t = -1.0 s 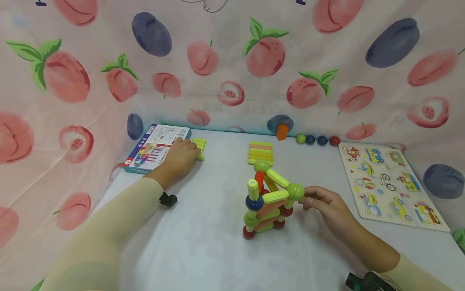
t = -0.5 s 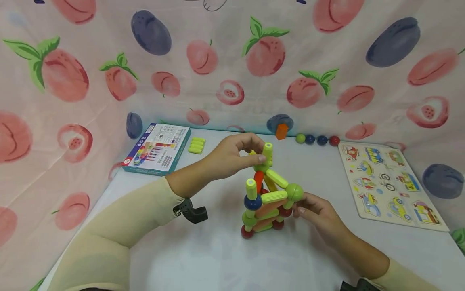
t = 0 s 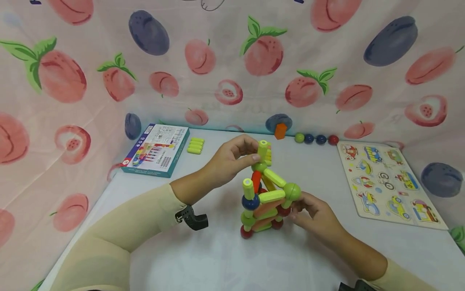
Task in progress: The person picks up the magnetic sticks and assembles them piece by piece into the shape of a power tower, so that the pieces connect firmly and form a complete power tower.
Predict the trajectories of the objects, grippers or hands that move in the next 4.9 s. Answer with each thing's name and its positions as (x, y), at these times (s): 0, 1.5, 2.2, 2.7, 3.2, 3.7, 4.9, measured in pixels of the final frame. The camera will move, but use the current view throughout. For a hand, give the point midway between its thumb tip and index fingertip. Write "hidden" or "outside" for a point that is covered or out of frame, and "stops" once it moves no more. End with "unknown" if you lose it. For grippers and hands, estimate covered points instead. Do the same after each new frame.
short lime green magnetic stick: (262, 151) (253, 189) (250, 185) stops
short lime green magnetic stick: (194, 151) (194, 151) (196, 151) (210, 155) (266, 149) (270, 153) (269, 152)
left hand: (259, 154) (254, 200) (196, 153) (213, 155) (266, 151) (269, 155) (270, 155)
right hand: (289, 206) (262, 183) (280, 198) (285, 203) (284, 202) (312, 150) (323, 132)

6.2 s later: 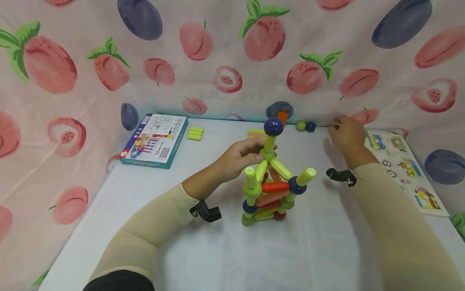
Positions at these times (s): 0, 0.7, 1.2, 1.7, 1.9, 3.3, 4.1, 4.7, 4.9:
short lime green magnetic stick: (251, 177) (251, 177) (251, 177) (251, 177) (250, 179) (312, 178) stops
short lime green magnetic stick: (270, 144) (270, 144) (270, 144) (270, 144) (267, 145) (265, 203) stops
dark blue magnetic ball: (273, 127) (273, 127) (273, 127) (273, 127) (270, 128) (269, 188) stops
red magnetic ball: hidden (318, 118) (315, 165) (310, 158) (308, 157) (266, 142) stops
dark blue magnetic ball: (310, 127) (310, 127) (310, 127) (310, 127) (310, 127) (311, 124) (315, 131) (335, 163) (321, 165)
left hand: (268, 152) (267, 153) (267, 153) (267, 153) (263, 153) (248, 167) (261, 163) stops
right hand: (332, 123) (321, 115) (314, 162) (315, 156) (298, 178) (303, 125) (314, 130) (333, 157) (320, 163)

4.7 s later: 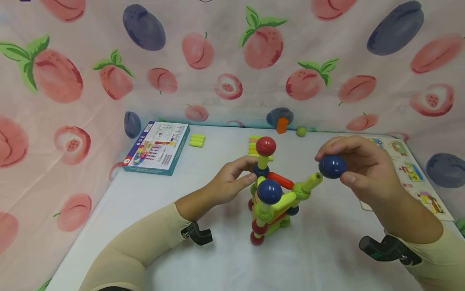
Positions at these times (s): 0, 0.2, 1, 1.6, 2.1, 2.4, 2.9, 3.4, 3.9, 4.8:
magnetic stick and ball tower: (274, 204) (274, 204) (272, 203) (267, 196) (266, 196) (270, 197) (276, 200) stops
short lime green magnetic stick: (312, 182) (312, 182) (302, 177) (294, 160) (294, 161) (284, 157) (274, 158) stops
short lime green magnetic stick: (265, 207) (265, 207) (266, 207) (280, 201) (279, 202) (300, 200) (311, 191) (312, 190) (312, 190) (313, 194)
dark blue magnetic ball: (270, 192) (270, 192) (270, 191) (288, 188) (286, 188) (311, 187) (323, 177) (324, 177) (324, 177) (329, 185)
red magnetic ball: (266, 146) (266, 146) (261, 146) (254, 149) (254, 148) (256, 165) (266, 179) stops
dark blue magnetic ball: (332, 166) (319, 168) (309, 161) (300, 145) (300, 146) (288, 141) (278, 142) stops
long lime green magnetic stick: (258, 157) (258, 157) (258, 157) (258, 157) (258, 157) (258, 157) (258, 157) hidden hidden (291, 170)
left hand: (261, 169) (261, 169) (257, 170) (250, 172) (249, 173) (250, 186) (253, 198) (260, 159) (264, 154) (276, 153)
right hand: (330, 160) (318, 166) (300, 185) (292, 172) (292, 171) (284, 165) (273, 158) unknown

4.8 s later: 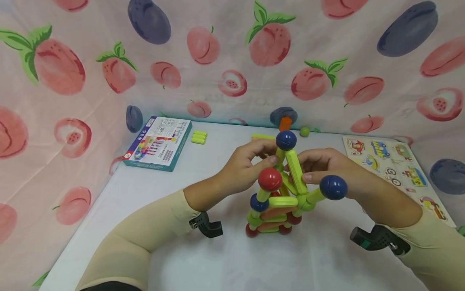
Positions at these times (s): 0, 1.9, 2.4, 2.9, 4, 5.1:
short lime green magnetic stick: (280, 156) (257, 196) (257, 195) (257, 195) (256, 195) (301, 199)
short lime green magnetic stick: (316, 196) (284, 157) (283, 162) (283, 162) (280, 159) (249, 186)
dark blue magnetic ball: (333, 188) (292, 140) (289, 146) (289, 146) (287, 143) (252, 169)
red magnetic ball: (270, 179) (321, 184) (322, 183) (322, 183) (321, 183) (283, 142)
dark blue magnetic ball: (286, 141) (261, 178) (262, 178) (262, 178) (260, 179) (311, 185)
long lime green magnetic stick: (296, 171) (268, 190) (269, 189) (269, 189) hidden (276, 190)
long yellow magnetic stick: hidden hidden hidden (300, 160) (295, 175) (269, 168)
left hand: (280, 154) (280, 150) (282, 157) (282, 157) (275, 166) (247, 178)

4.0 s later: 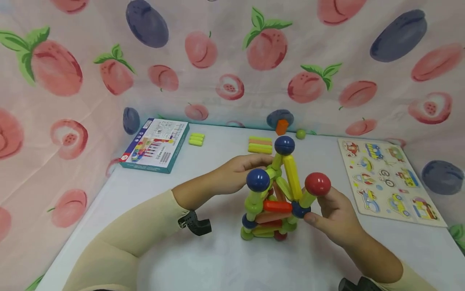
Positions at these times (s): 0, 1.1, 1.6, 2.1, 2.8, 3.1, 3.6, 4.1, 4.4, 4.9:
magnetic stick and ball tower: (275, 203) (268, 197) (268, 197) (268, 197) (268, 197) (268, 197) (268, 197) (269, 197) (271, 187) (271, 170)
short lime green magnetic stick: (254, 196) (298, 200) (298, 201) (298, 201) (298, 201) (298, 201) (298, 201) (299, 201) (300, 183) (299, 161)
short lime green magnetic stick: (278, 161) (247, 187) (247, 187) (247, 187) (247, 187) (247, 187) (247, 187) (248, 188) (252, 180) (255, 159)
dark blue magnetic ball: (284, 145) (250, 170) (250, 170) (250, 170) (250, 170) (250, 170) (250, 170) (249, 171) (254, 164) (257, 143)
red magnetic ball: (318, 184) (281, 144) (283, 143) (283, 143) (283, 143) (283, 143) (283, 143) (282, 143) (276, 132) (276, 116)
dark blue magnetic ball: (258, 180) (308, 187) (308, 187) (308, 187) (308, 187) (308, 187) (308, 187) (308, 187) (309, 168) (307, 146)
long lime green magnetic stick: hidden (273, 192) (274, 191) (274, 191) (274, 191) (274, 191) (274, 191) (274, 191) (277, 179) (279, 159)
long yellow magnetic stick: (292, 177) (267, 170) (267, 169) (267, 169) (267, 169) (267, 169) (267, 169) (267, 170) hidden hidden
long yellow magnetic stick: (259, 150) (259, 150) hidden hidden (295, 166) (288, 169) (287, 169) (287, 169) (283, 156) (283, 138)
left hand: (272, 167) (245, 180) (273, 153) (277, 156) (277, 157) (278, 158) (245, 174) (246, 196) (249, 191) (253, 171)

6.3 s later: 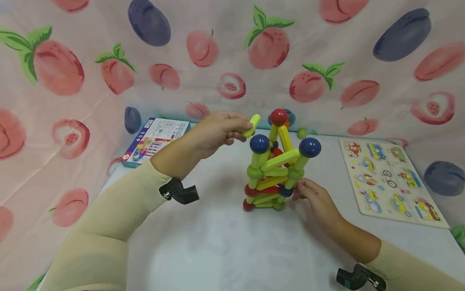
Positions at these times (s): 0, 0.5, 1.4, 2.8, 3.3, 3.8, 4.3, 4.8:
magnetic stick and ball tower: (272, 170) (272, 170) (276, 172) hidden (284, 176) stops
short lime green magnetic stick: (302, 162) (302, 162) (303, 158) hidden (280, 138) (280, 138) hidden hidden
short lime green magnetic stick: (256, 160) (256, 160) (263, 166) hidden (314, 167) stops
dark blue magnetic ball: (259, 144) (259, 144) (266, 150) hidden (322, 151) stops
red magnetic ball: (279, 117) (279, 117) (272, 118) hidden (273, 155) stops
dark blue magnetic ball: (310, 147) (310, 147) (311, 142) hidden (286, 122) stops
long lime green magnetic stick: (280, 159) (280, 159) (287, 158) hidden (293, 141) stops
short lime green magnetic stick: (252, 125) (271, 128) (269, 133) hidden (298, 153) stops
short lime green magnetic stick: (198, 139) (198, 139) (198, 139) (201, 138) (201, 140) (240, 136) (277, 136) (279, 137)
left hand: (253, 128) (268, 128) (265, 143) (204, 137) (198, 142) (239, 140) (271, 140) (277, 124)

